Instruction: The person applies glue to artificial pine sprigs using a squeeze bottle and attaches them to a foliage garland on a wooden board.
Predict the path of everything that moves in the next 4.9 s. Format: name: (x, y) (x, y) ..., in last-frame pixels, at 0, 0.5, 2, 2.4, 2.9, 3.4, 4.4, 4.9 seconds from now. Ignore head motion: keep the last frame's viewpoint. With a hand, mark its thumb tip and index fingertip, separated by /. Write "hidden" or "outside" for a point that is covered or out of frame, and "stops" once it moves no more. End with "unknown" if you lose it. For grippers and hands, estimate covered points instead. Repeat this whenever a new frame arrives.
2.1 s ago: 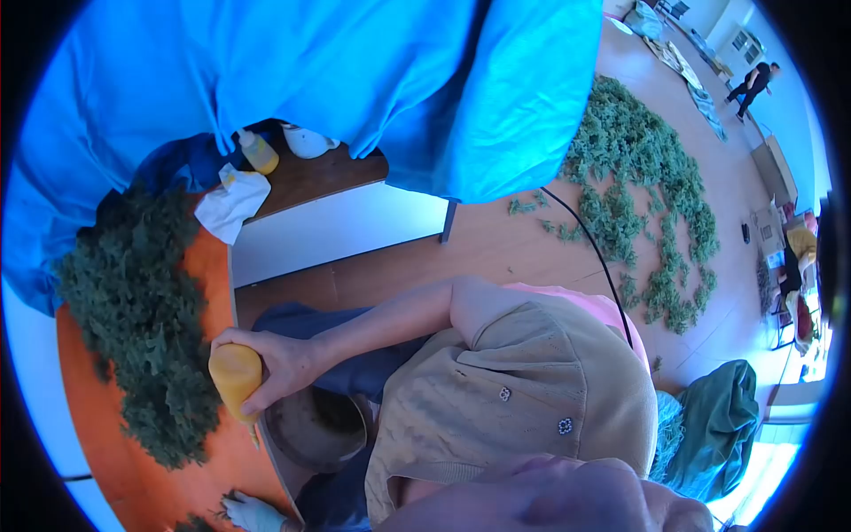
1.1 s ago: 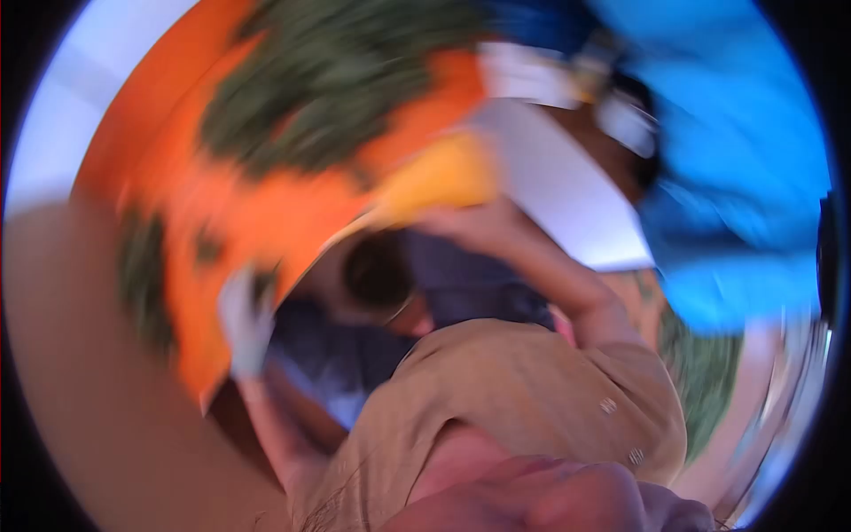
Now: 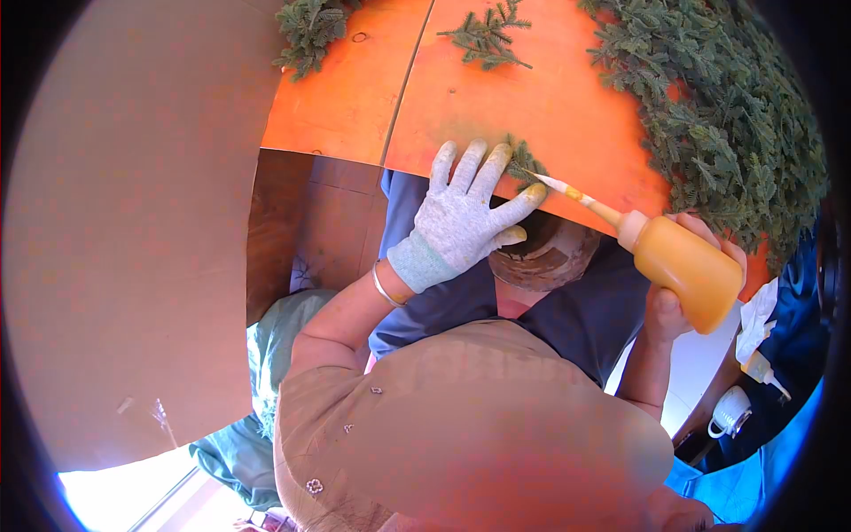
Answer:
yellow glue squeeze bottle: (683, 270) (662, 258) (720, 313) (717, 343) (721, 335) (708, 292) (688, 234) (710, 247)
small green pine sprig: (523, 162) (523, 164) (536, 190) hidden hidden hidden hidden hidden
short green pine sprig: (489, 49) (489, 49) (489, 49) (489, 49) (542, 169) (542, 160) (528, 161) (536, 161)
left hand: (514, 236)/(539, 193) (518, 237)/(539, 195) (507, 229)/(520, 208) (485, 153)/(500, 129) (505, 196)/(519, 170) (516, 219)/(530, 172) (517, 222)/(536, 178) (514, 214)/(534, 178)
right hand: (658, 297)/(729, 236) (626, 281)/(713, 226) (706, 323)/(750, 286) (706, 361)/(743, 324) (708, 354)/(750, 312) (693, 326)/(744, 255) (667, 252)/(733, 197) (699, 263)/(743, 215)

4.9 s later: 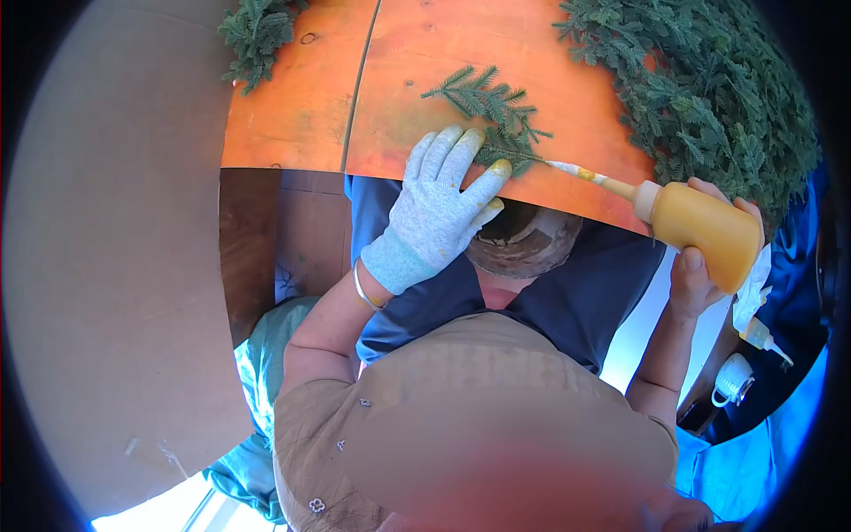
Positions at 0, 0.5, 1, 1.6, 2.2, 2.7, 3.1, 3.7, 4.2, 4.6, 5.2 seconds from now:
yellow glue squeeze bottle: (703, 231) (672, 208) (717, 297) (725, 301) (728, 283) (720, 258) (674, 214) (656, 188) (659, 188) (678, 216) (710, 226)
short green pine sprig: (505, 150) (497, 150) (510, 232) hidden hidden hidden hidden hidden hidden hidden hidden
long green pine sprig: (487, 101) (487, 101) (487, 101) (506, 127) (516, 135) (501, 124) stops
left hand: (488, 208)/(505, 169) (484, 205)/(506, 169) (494, 270)/(515, 251) (534, 194)/(514, 155) (497, 196)/(508, 151) (497, 215)/(517, 152) (484, 216)/(497, 147) unknown
right hand: (693, 252)/(737, 193) (660, 232)/(710, 163) (709, 322)/(748, 266) (720, 326)/(756, 272) (721, 306)/(757, 252) (709, 285)/(749, 222) (637, 241)/(728, 180) (613, 208)/(708, 146) (621, 203)/(706, 145) (645, 235)/(723, 171) (693, 241)/(748, 191)

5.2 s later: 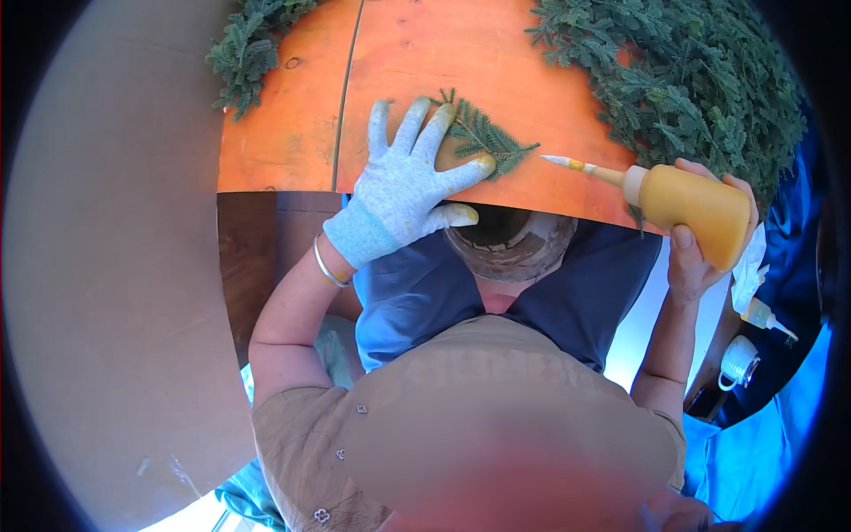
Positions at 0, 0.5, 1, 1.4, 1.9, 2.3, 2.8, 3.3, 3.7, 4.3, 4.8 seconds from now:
yellow glue squeeze bottle: (691, 211) (722, 258) (731, 311) (731, 320) (724, 309) (718, 299) (677, 283) (666, 275) (669, 300) (692, 326) (701, 320)
forked green pine sprig: hidden hidden hidden (525, 23) (473, 21) (516, 201) (511, 188) (512, 186) (515, 188) (520, 208) hidden
flat green pine sprig: hidden hidden hidden (552, 57) (434, 102) (434, 102) (434, 102) (434, 102) (434, 102) (434, 102) (447, 103)
left hand: (468, 218)/(483, 164) (466, 169)/(467, 155) outside (493, 45)/(490, 30) (408, 48)/(421, 33) (470, 161)/(488, 143) (495, 243)/(513, 204) (492, 239)/(512, 204) (497, 232)/(512, 203) (487, 239)/(502, 218) (446, 123)/(439, 94)
right hand: (673, 228)/(728, 172) (711, 278)/(751, 229) (724, 331)/(757, 288) (723, 340)/(756, 301) (715, 332)/(749, 279) (710, 323)/(745, 264) (648, 312)/(721, 244) (634, 301)/(714, 236) (634, 321)/(715, 269) (669, 346)/(729, 298) (683, 339)/(726, 292)

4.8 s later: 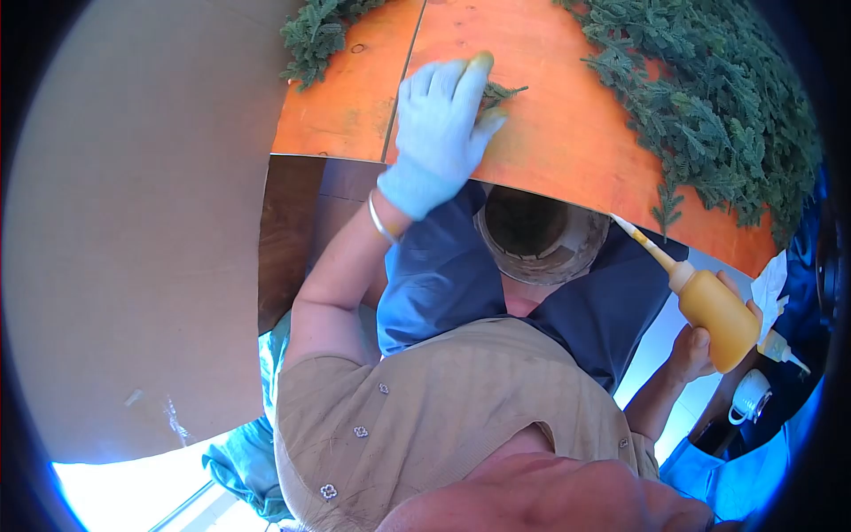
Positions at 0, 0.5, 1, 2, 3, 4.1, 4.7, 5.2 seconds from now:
yellow glue squeeze bottle: (717, 317) (721, 289) (704, 219) (634, 173) (707, 224) (734, 289) (715, 231) (650, 152)
flat green pine sprig: (493, 94) (510, 137) (516, 131) (508, 127) (512, 129) hidden hidden hidden
left hand: (491, 107)/(486, 79) (495, 174)/(514, 137) (516, 188)/(510, 138) (513, 190)/(509, 137) (484, 150)/(500, 135) (519, 153)/(513, 137) (515, 184)/(523, 129) (505, 180)/(523, 130)
right hand: (699, 330)/(742, 293) (703, 310)/(749, 260) (684, 252)/(739, 179) (598, 201)/(676, 135) (691, 238)/(741, 193) (726, 312)/(759, 267) (700, 253)/(748, 199) (616, 168)/(693, 117)

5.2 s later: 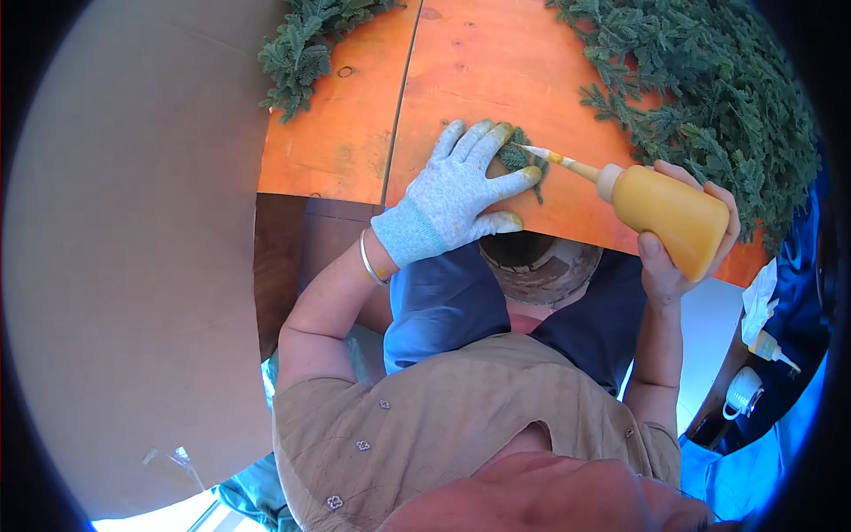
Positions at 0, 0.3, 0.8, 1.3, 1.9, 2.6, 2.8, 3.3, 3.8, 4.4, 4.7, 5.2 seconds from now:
yellow glue squeeze bottle: (669, 217) (665, 219) (670, 258) (701, 314) (741, 393) (737, 318) (723, 280) (671, 219) (676, 241) (703, 289) (723, 328) (732, 342)
narrow green pine sprig: (672, 232) (672, 232) (672, 232) (672, 232) (681, 249) (535, 167) (532, 167) (528, 161) (528, 162) (530, 167) (557, 283) hidden
slender green pine sprig: hidden hidden hidden hidden hidden hidden hidden hidden hidden hidden (608, 108) (639, 123)
left hand: (514, 225)/(534, 172) (515, 225)/(530, 171) (512, 215)/(525, 176) (512, 185)/(524, 176) (658, 263)/(683, 255) (529, 223)/(538, 187) (510, 227)/(512, 191) (517, 206)/(528, 168) (514, 192)/(520, 165) (513, 183)/(521, 168) (529, 278)/(544, 264) (611, 113)/(621, 106)
right hand: (636, 235)/(712, 178) (630, 235)/(708, 182) (631, 273)/(714, 224) (681, 332)/(739, 282) (735, 409)/(761, 379) (735, 342)/(762, 291) (713, 304)/(750, 248) (637, 242)/(712, 182) (641, 263)/(718, 203) (682, 310)/(741, 260) (709, 339)/(752, 312) (720, 354)/(757, 327)

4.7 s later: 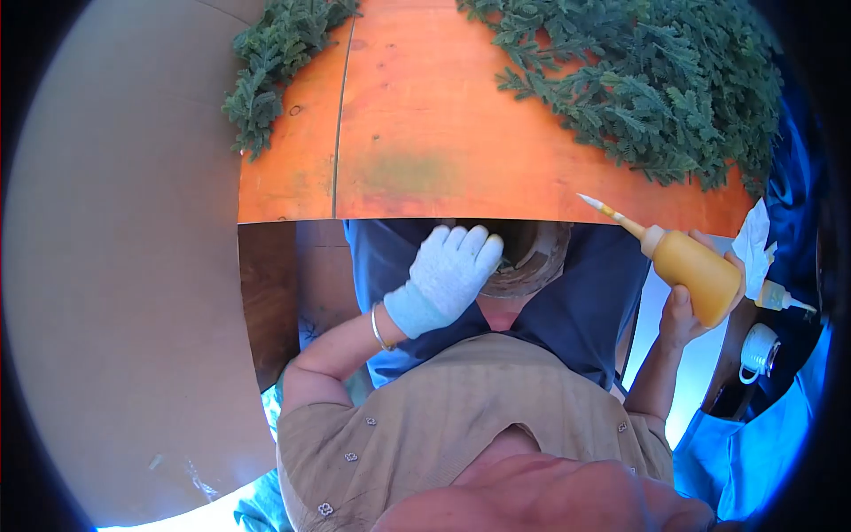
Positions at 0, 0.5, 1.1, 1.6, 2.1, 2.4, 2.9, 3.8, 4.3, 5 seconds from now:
yellow glue squeeze bottle: (695, 274) (713, 288) (679, 236) (676, 222) (661, 216) (647, 206) (571, 175) (565, 192) (609, 218) (702, 299)
slender green pine sprig: (519, 85) (549, 88) (458, 157) (455, 160) (439, 153) (441, 152) (432, 150) (435, 152) (442, 154) hidden
left hand: (475, 264)/(486, 247) (519, 88)/(525, 78) (420, 193)/(433, 163) (432, 181)/(448, 167) (439, 205)/(448, 163) (447, 209)/(451, 162) (436, 221)/(444, 162) (436, 216)/(435, 166) (430, 186)/(440, 163) (496, 141)/(504, 122)
right hand: (677, 288)/(730, 250) (696, 303)/(742, 267) (672, 260)/(705, 201) (669, 246)/(701, 186) (651, 245)/(685, 174) (629, 238)/(675, 160) (536, 208)/(622, 124) (527, 224)/(607, 141) (574, 242)/(654, 171) (689, 316)/(733, 267)

